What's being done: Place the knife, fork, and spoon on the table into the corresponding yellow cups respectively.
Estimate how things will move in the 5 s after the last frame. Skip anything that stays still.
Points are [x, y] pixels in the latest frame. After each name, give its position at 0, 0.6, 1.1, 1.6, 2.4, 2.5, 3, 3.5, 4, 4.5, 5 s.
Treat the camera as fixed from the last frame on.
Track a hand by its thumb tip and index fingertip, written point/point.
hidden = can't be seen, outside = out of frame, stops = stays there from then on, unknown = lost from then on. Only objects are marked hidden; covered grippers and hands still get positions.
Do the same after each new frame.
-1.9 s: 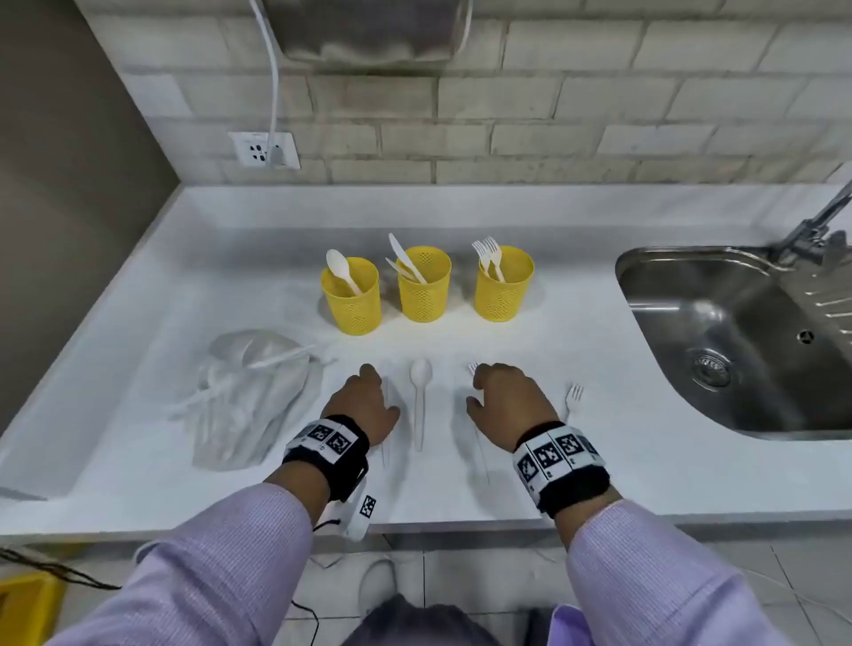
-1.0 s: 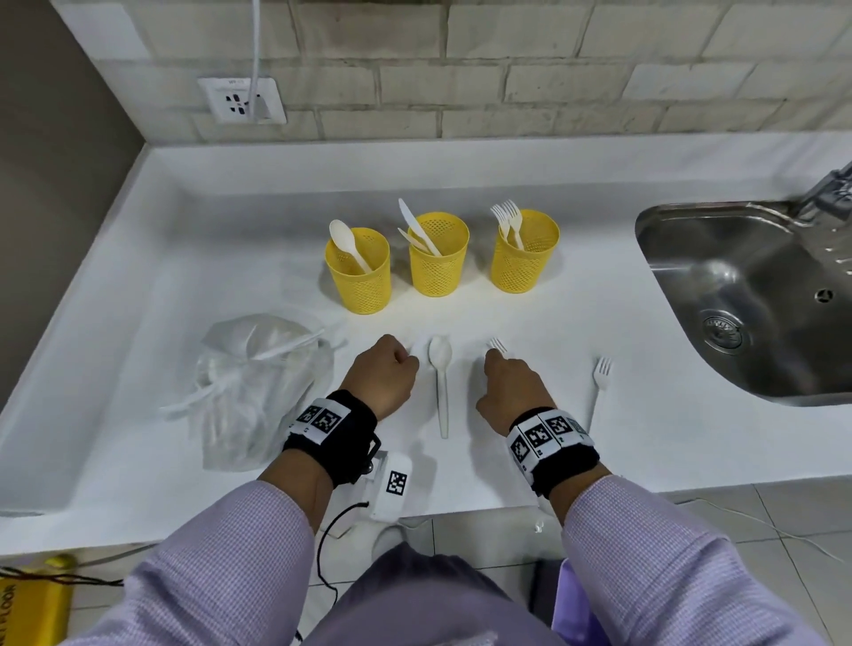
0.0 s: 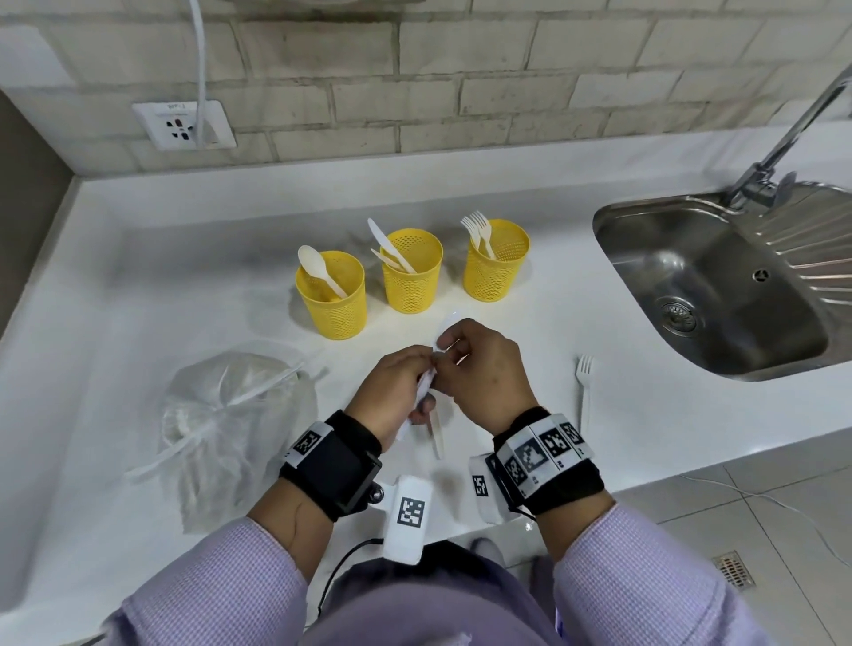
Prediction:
white plastic knife: [425, 382] [493, 325] [502, 315] [502, 311] [551, 279] [559, 279] [556, 280] [521, 266] [428, 355] [440, 354] [442, 291]
white plastic spoon: [437, 432] [437, 432] [437, 432] [437, 432] [437, 432] [437, 432] [437, 432] [437, 432] [437, 432] [480, 370] [502, 303]
white plastic fork: [441, 352] [507, 388] [507, 388] [518, 387] [572, 372] [578, 369] [564, 356] [560, 356] [553, 322] [551, 347] [561, 222]
white plastic fork: [583, 390] [583, 390] [583, 390] [608, 413] [624, 366] [620, 356] [591, 335] [582, 344] [572, 316] [568, 341] [577, 215]
left hand: [424, 365]/[441, 374] [493, 367]/[476, 371] [489, 357]/[470, 348] [482, 347]/[479, 350] [528, 323]/[519, 328] [536, 324]/[526, 327] [535, 326]/[529, 328] [518, 302]/[500, 316] [443, 399]/[420, 401] [447, 410]/[438, 403] [463, 345]/[438, 345]
right hand: [443, 356]/[441, 350] [569, 339]/[566, 336] [583, 378]/[589, 372] [577, 386]/[582, 376] [579, 344]/[599, 362] [573, 341]/[592, 357] [560, 334]/[557, 350] [548, 340]/[548, 357] [550, 333]/[550, 347] [540, 352]/[557, 360] [542, 211]/[560, 221]

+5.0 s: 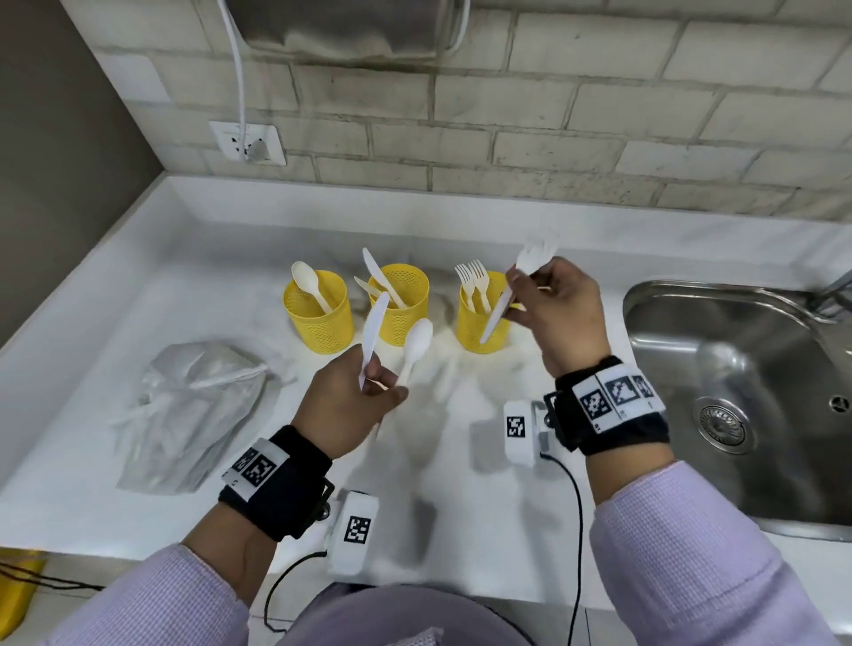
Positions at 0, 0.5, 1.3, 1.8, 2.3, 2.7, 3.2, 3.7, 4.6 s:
white plastic knife: [373, 333] [363, 300] [346, 302] [350, 301] [353, 292] [425, 226] [420, 274] [412, 279] [412, 279]
white plastic spoon: [409, 360] [385, 315] [359, 309] [356, 322] [356, 318] [356, 315] [314, 301] [301, 248] [324, 286]
white plastic fork: [510, 290] [493, 270] [483, 296] stops
white plastic fork: [513, 288] [495, 268] [472, 291] stops
left hand: [399, 390]/[367, 384] [387, 354]/[356, 347] [371, 348]/[333, 341] [373, 344]/[343, 337] [366, 349]/[361, 329] [357, 349]/[352, 321] [317, 314]/[319, 320] [305, 253]/[299, 256] [321, 323]/[328, 312]
right hand: [512, 275]/[523, 289] [482, 259]/[497, 277] [463, 315]/[486, 314] [376, 280]/[391, 264] [339, 284]/[344, 295] [444, 189]/[444, 208] [410, 260]/[418, 269] [402, 310]/[407, 295] [397, 326]/[397, 304]

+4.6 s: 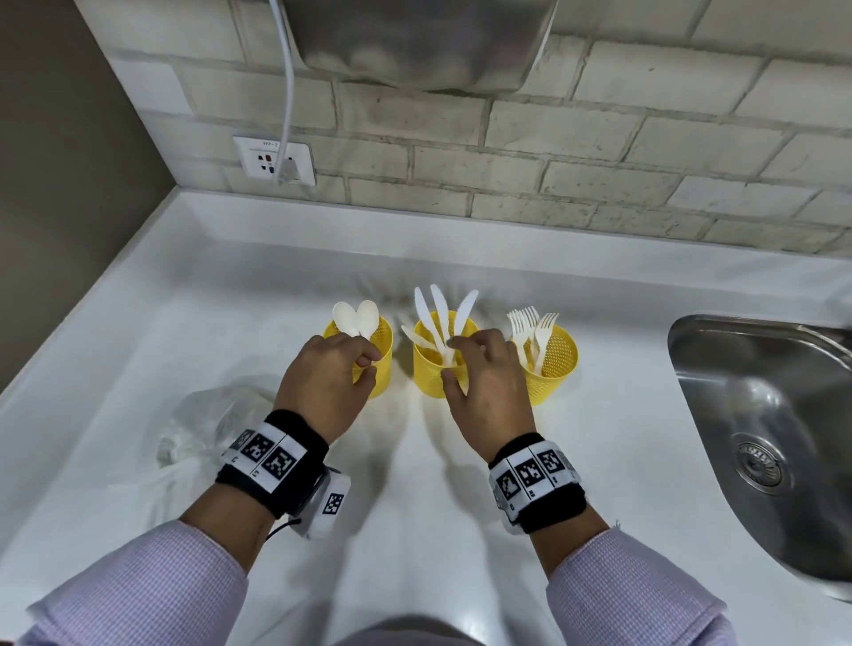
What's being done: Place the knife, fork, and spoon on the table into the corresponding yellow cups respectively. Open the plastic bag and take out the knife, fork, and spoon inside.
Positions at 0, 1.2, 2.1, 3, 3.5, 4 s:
translucent plastic bag: [206, 437] [206, 437] [260, 514] [540, 563] [549, 560] [567, 576]
bundle of white plastic cutlery: [202, 445] [202, 445] [256, 528] [545, 576] [555, 575] [575, 594]
left hand: [368, 371]/[375, 359] [203, 457]/[176, 424] [265, 473]/[245, 436] [487, 506]/[460, 467] [488, 509]/[454, 474] [479, 466]/[496, 435]
right hand: [452, 375]/[452, 350] [316, 478]/[316, 424] [292, 516]/[295, 442] [523, 551]/[510, 470] [523, 523]/[503, 452] [517, 525]/[533, 518]

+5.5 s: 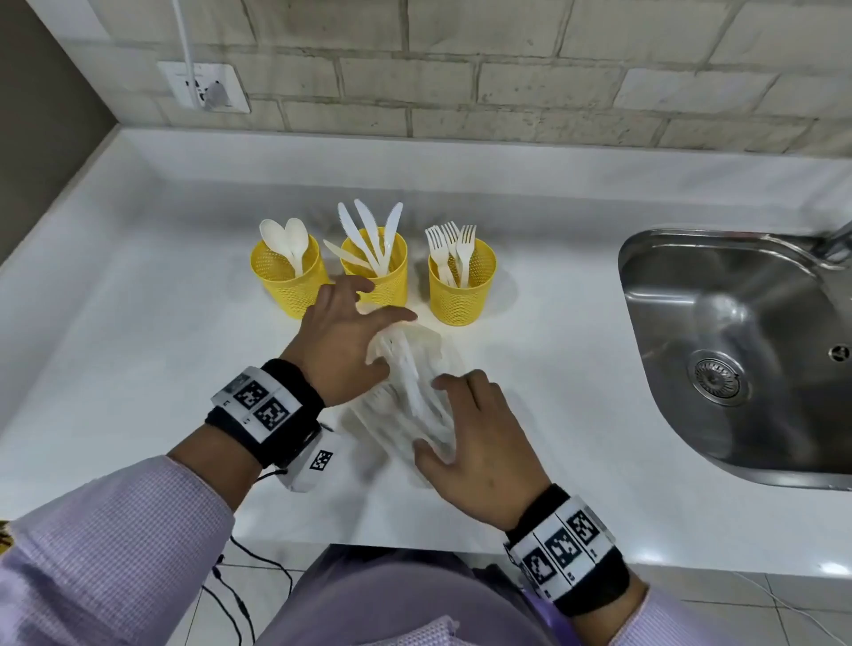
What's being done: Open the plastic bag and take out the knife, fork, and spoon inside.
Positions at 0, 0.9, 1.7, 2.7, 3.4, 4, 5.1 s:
bundle of white plastic cutlery: [409, 404] [414, 417] [409, 412] [407, 385] [419, 404] [410, 383] [415, 396]
left hand: [382, 368]/[401, 322] [371, 320]/[376, 306] [337, 266]/[330, 283] [304, 322]/[302, 330] [377, 371]/[344, 340] [339, 326]/[352, 347] [344, 389]/[354, 367]
right hand: [418, 445]/[433, 391] [504, 446]/[463, 416] [514, 402]/[489, 366] [530, 337]/[544, 341] [479, 372]/[501, 354] [493, 344]/[497, 358] [499, 402]/[501, 380]

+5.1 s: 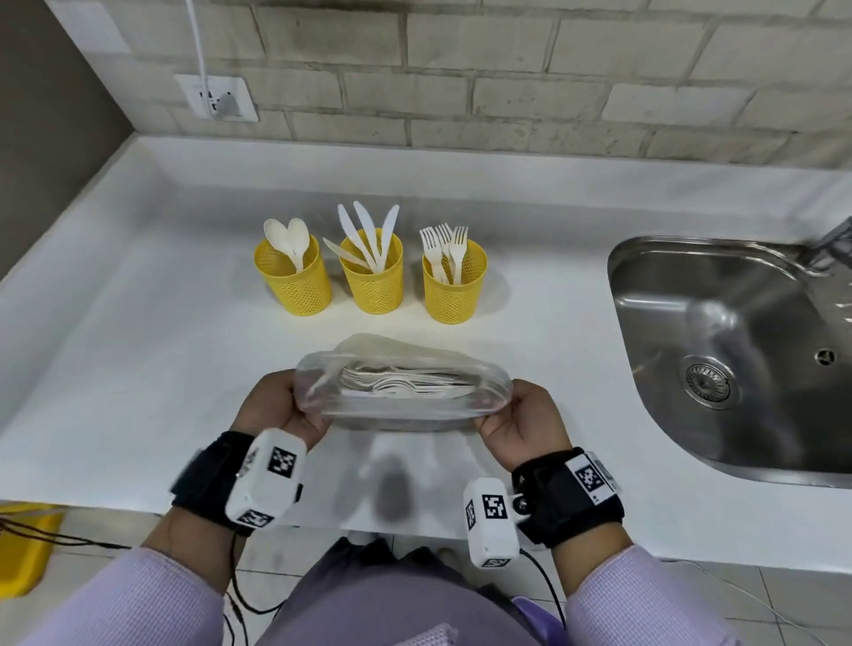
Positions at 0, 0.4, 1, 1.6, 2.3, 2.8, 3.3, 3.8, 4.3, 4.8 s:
bundle of white plastic cutlery: [405, 382] [407, 386] [404, 379] [376, 378] [405, 362] [398, 378] [398, 377] [398, 383] [396, 377] [402, 363]
left hand: [338, 374]/[349, 357] [333, 348]/[338, 368] [354, 396]/[326, 364] [352, 356]/[348, 344] [395, 344]/[394, 336] [376, 406]/[351, 430] [397, 400]/[353, 384] [411, 406]/[358, 411] [380, 389]/[361, 385] [383, 368]/[367, 384]
right hand: [485, 389]/[489, 371] [470, 358]/[477, 383] [463, 382]/[474, 370] [408, 384]/[391, 359] [379, 386]/[421, 324] [407, 378]/[432, 330] [410, 373]/[443, 339] [396, 380]/[405, 361] [403, 370]/[434, 340] [399, 384]/[433, 328]

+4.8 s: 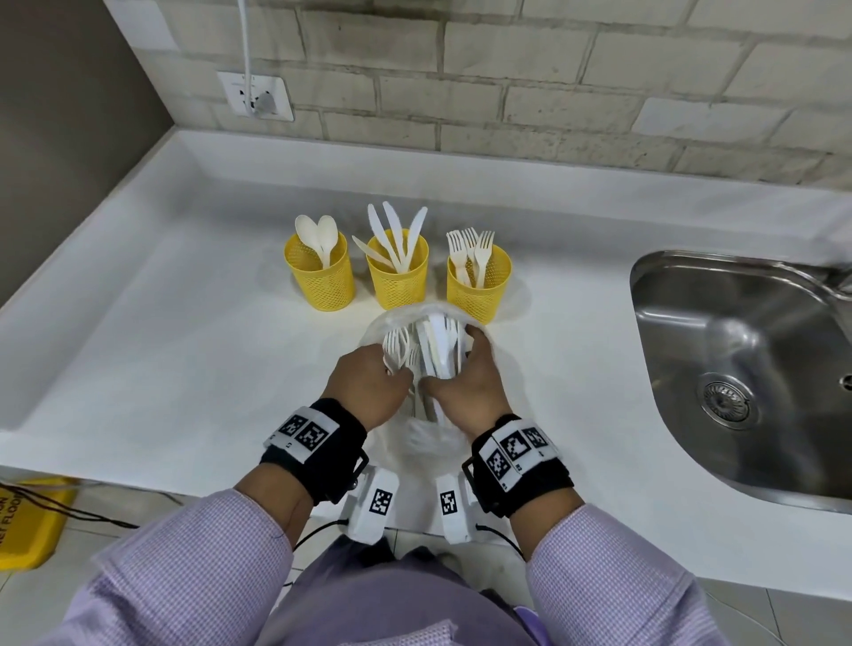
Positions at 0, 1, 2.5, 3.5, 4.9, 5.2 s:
translucent plastic bag: [426, 386] [424, 389] [412, 386] [393, 403] stops
bundle of white plastic cutlery: [425, 362] [419, 374] [407, 376] [396, 374] [396, 362] [394, 350]
left hand: [404, 366]/[389, 381] [420, 379]/[423, 364] [413, 373]/[408, 374] [410, 389]/[418, 363] [398, 351]/[401, 344] [398, 338]/[396, 328]
right hand: [419, 382]/[455, 329] [446, 372]/[458, 380] [430, 377]/[443, 378] [407, 363]/[412, 356] [425, 327]/[424, 329] [424, 315]/[426, 320]

